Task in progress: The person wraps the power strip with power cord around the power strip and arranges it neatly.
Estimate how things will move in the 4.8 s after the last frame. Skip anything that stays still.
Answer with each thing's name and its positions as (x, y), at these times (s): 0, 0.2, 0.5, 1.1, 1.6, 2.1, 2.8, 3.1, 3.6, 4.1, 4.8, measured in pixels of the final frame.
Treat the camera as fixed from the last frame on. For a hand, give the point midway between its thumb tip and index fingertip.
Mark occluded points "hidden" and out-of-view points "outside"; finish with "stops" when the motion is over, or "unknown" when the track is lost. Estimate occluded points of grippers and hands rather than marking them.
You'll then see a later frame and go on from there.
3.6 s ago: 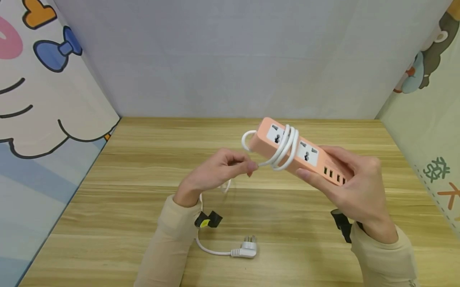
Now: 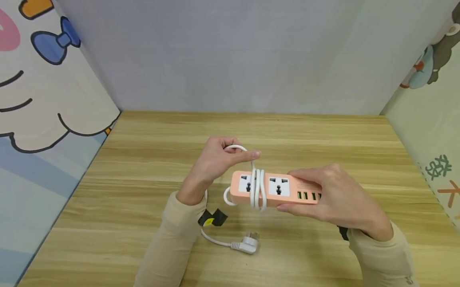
pink power strip with white cord: (270, 187) (269, 188) (271, 188) (270, 186) (272, 184) (272, 181) (275, 177) (276, 174) (277, 170) (278, 167) (282, 156)
left hand: (243, 156) (244, 157) (246, 154) (245, 154) (247, 156) (241, 156) (249, 160) (249, 160) (255, 159) stops
right hand: (277, 194) (278, 197) (278, 195) (278, 194) (279, 194) (280, 192) (282, 188) (282, 186) (284, 182) (285, 178) (285, 166)

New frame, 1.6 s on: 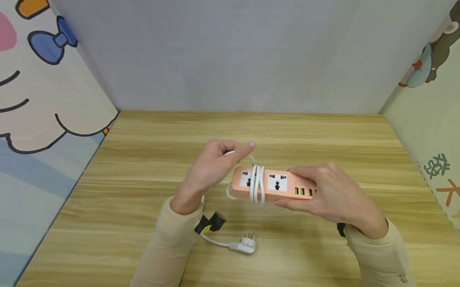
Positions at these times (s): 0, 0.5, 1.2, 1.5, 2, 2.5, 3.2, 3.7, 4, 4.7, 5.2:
pink power strip with white cord: (270, 183) (270, 181) (273, 177) (274, 173) (275, 170) (276, 166) (279, 155) (287, 146) (287, 144) (293, 140) (301, 136)
left hand: (245, 156) (238, 156) (246, 159) (247, 160) (253, 159) (252, 161) (252, 160) (255, 163) (254, 162) (260, 163) (261, 167)
right hand: (277, 194) (278, 191) (280, 188) (280, 185) (282, 181) (283, 178) (283, 165) (289, 158) (291, 157) (296, 155) (301, 150)

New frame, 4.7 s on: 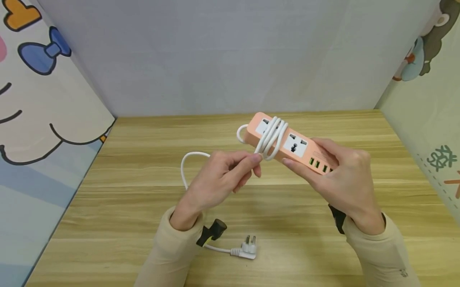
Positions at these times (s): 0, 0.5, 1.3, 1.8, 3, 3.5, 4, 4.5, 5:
pink power strip with white cord: (287, 142) (294, 138) (300, 136) (300, 138) (298, 143) (294, 149) (283, 162) (276, 173) (273, 186)
left hand: (255, 166) (256, 170) (259, 172) (252, 177) (245, 171) (242, 167) (232, 159) stops
right hand: (291, 156) (296, 151) (299, 149) (300, 150) (300, 155) (298, 161) (287, 174) (280, 183) (279, 191)

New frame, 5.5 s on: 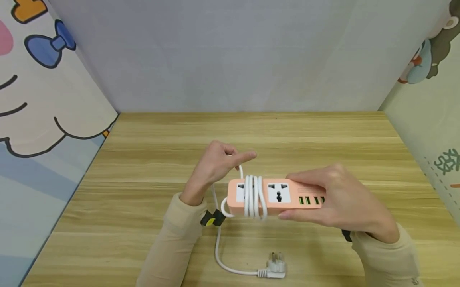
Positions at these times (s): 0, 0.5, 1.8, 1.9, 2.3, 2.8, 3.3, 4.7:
pink power strip with white cord: (270, 195) (268, 200) (263, 199) (263, 198) (266, 184) (270, 176) (274, 165) (298, 143)
left hand: (243, 163) (243, 166) (245, 169) (246, 169) (249, 169) (258, 170) (262, 173) (270, 181)
right hand: (276, 201) (276, 207) (272, 206) (273, 202) (275, 194) (278, 187) (274, 176) (295, 155)

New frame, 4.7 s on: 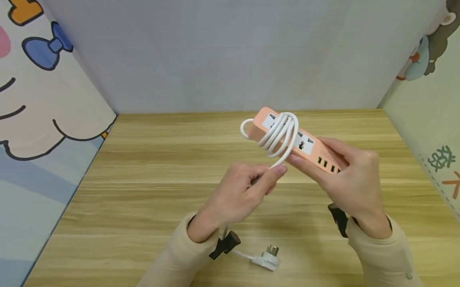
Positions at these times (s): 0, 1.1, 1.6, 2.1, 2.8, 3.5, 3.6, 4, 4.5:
pink power strip with white cord: (296, 142) (305, 144) (312, 143) (319, 147) (307, 159) (288, 179) (285, 184) (270, 211) (267, 218)
left hand: (268, 181) (264, 181) (261, 178) (257, 171) (259, 164) (255, 164) (254, 164) (248, 163) (257, 164)
right hand: (293, 154) (304, 151) (311, 149) (318, 152) (308, 162) (286, 183) (284, 187) (273, 211) (271, 223)

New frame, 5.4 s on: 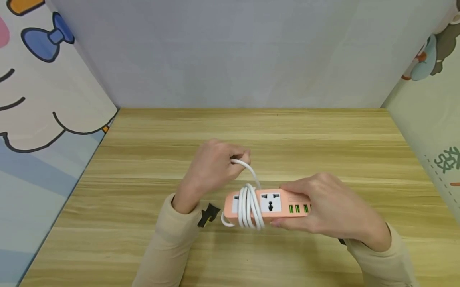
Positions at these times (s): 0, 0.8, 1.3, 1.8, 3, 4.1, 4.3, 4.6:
pink power strip with white cord: (264, 204) (272, 175) (275, 158) (286, 144) (304, 134) (305, 149) (304, 152) (302, 156)
left hand: (237, 161) (240, 165) (249, 163) (258, 161) (271, 182) (256, 177) (255, 176) (258, 174)
right hand: (272, 213) (280, 188) (278, 167) (290, 159) (305, 146) (304, 158) (303, 160) (301, 163)

